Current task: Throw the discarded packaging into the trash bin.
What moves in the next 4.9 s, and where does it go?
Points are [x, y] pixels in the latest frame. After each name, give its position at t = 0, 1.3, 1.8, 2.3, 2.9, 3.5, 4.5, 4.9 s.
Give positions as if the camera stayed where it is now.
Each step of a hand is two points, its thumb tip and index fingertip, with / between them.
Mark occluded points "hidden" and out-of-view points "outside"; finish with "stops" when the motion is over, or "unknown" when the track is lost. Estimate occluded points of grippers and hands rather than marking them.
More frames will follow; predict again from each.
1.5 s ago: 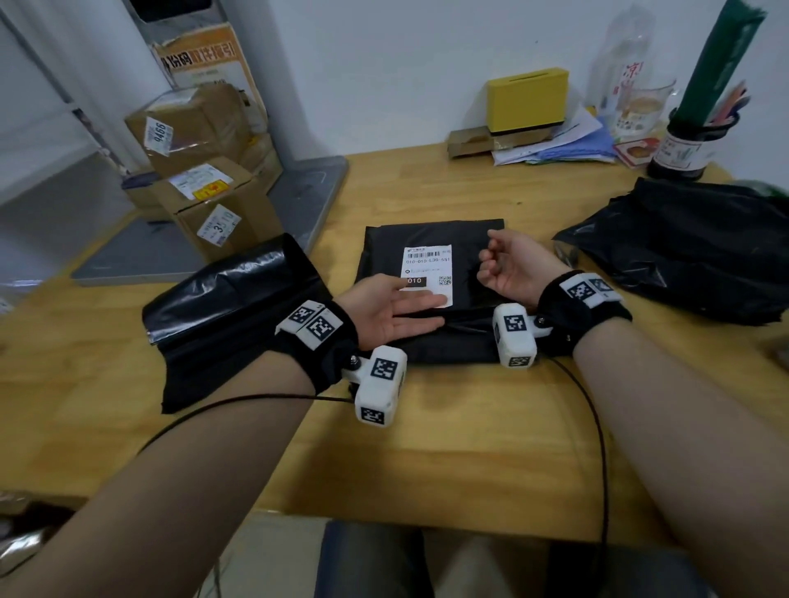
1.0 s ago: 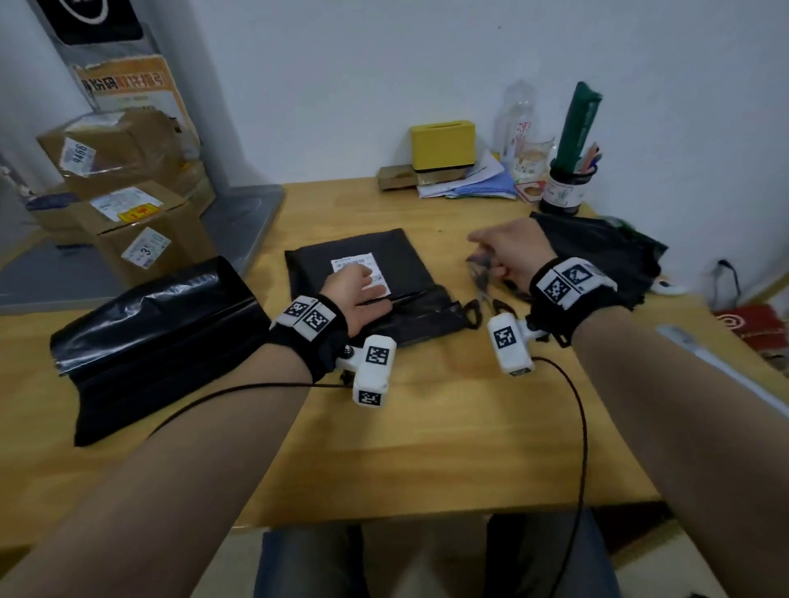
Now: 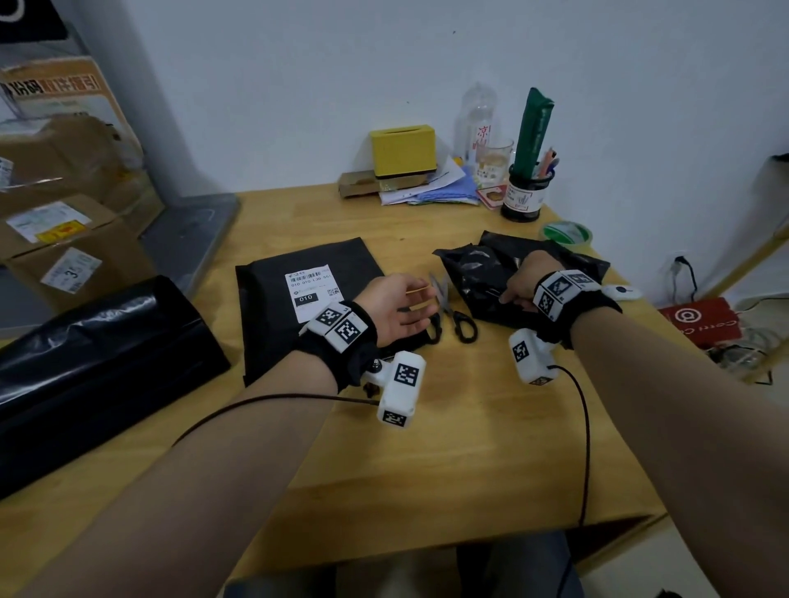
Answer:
crumpled black plastic packaging scraps: [508, 274] [338, 292] [343, 288] [331, 291] [286, 272] [317, 287] [339, 320] [320, 295]
left hand: [420, 286]/[429, 285] [376, 265]/[370, 246] [359, 259]/[364, 258] [388, 284]/[386, 276] [281, 245]/[281, 243] [309, 256]/[314, 246] [351, 276]/[352, 260] [332, 267]/[331, 258]
right hand: [495, 306]/[516, 301] [348, 172]/[343, 216] [373, 192]/[361, 237] [366, 211]/[349, 255] [388, 251]/[386, 250] [470, 279]/[492, 281] [357, 283]/[353, 241] [362, 268]/[367, 266]

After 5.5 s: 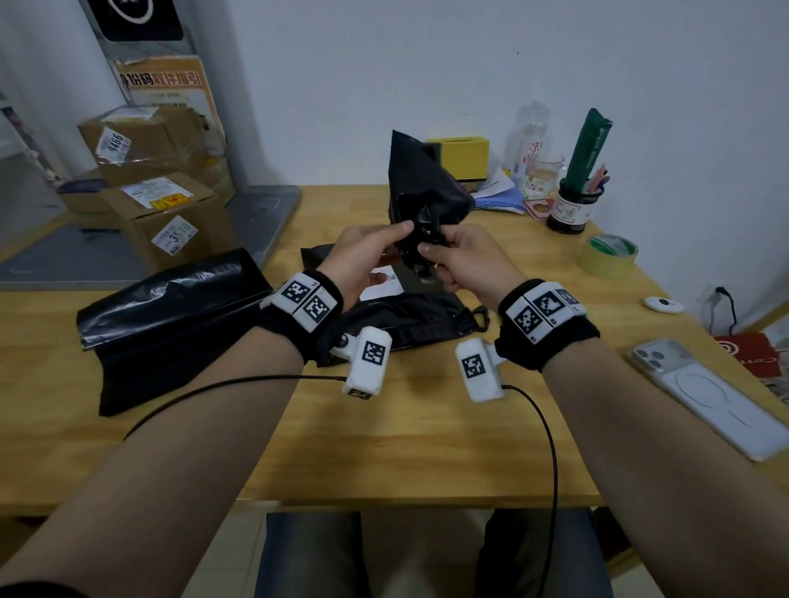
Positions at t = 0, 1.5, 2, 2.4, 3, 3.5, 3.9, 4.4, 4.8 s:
crumpled black plastic packaging scraps: [423, 203] [420, 255] [412, 252] [422, 254] [410, 272] [413, 269] [405, 284] [419, 270] [428, 270]
black mailer bag with white label: [382, 298] [382, 298] [382, 298] [382, 298] [382, 298] [382, 298] [372, 289] [397, 281] [401, 289]
left hand: [410, 224]/[411, 237] [418, 243]/[422, 244] [407, 261]/[407, 246] [410, 248]/[416, 254] [403, 276]/[410, 270] [381, 252]/[382, 245] [359, 268]/[336, 272] [377, 257]/[369, 275] [370, 269]/[367, 275]
right hand: [422, 246]/[412, 246] [420, 252]/[422, 246] [422, 258]/[422, 247] [436, 264]/[432, 260] [410, 282]/[414, 254] [413, 273]/[437, 295] [402, 280]/[416, 295] [418, 274]/[429, 287] [429, 275]/[453, 289]

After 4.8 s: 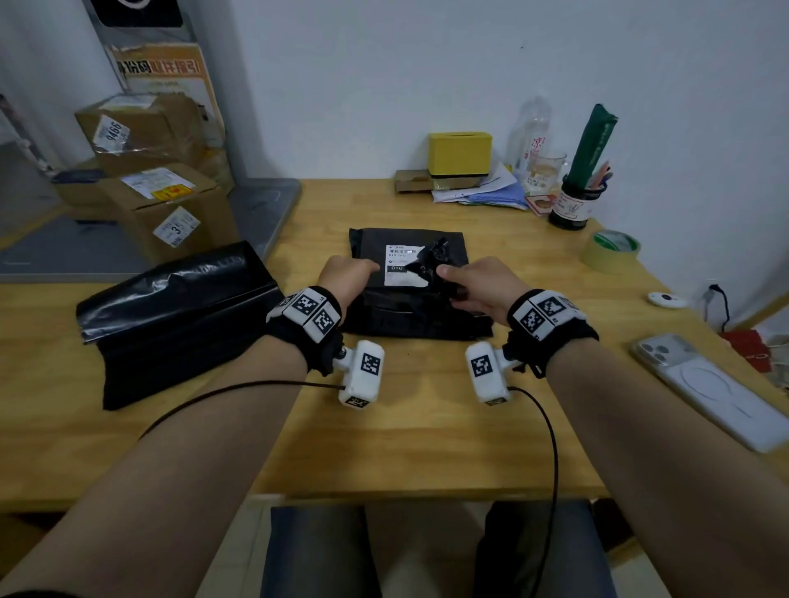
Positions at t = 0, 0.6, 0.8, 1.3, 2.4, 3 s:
crumpled black plastic packaging scraps: [434, 264] [676, 375] outside outside outside outside
left hand: [377, 263]/[373, 269] [618, 357]/[631, 350] [756, 452]/[776, 451] outside outside outside
right hand: [436, 269]/[459, 283] [690, 396]/[667, 410] outside/[780, 521] outside outside outside

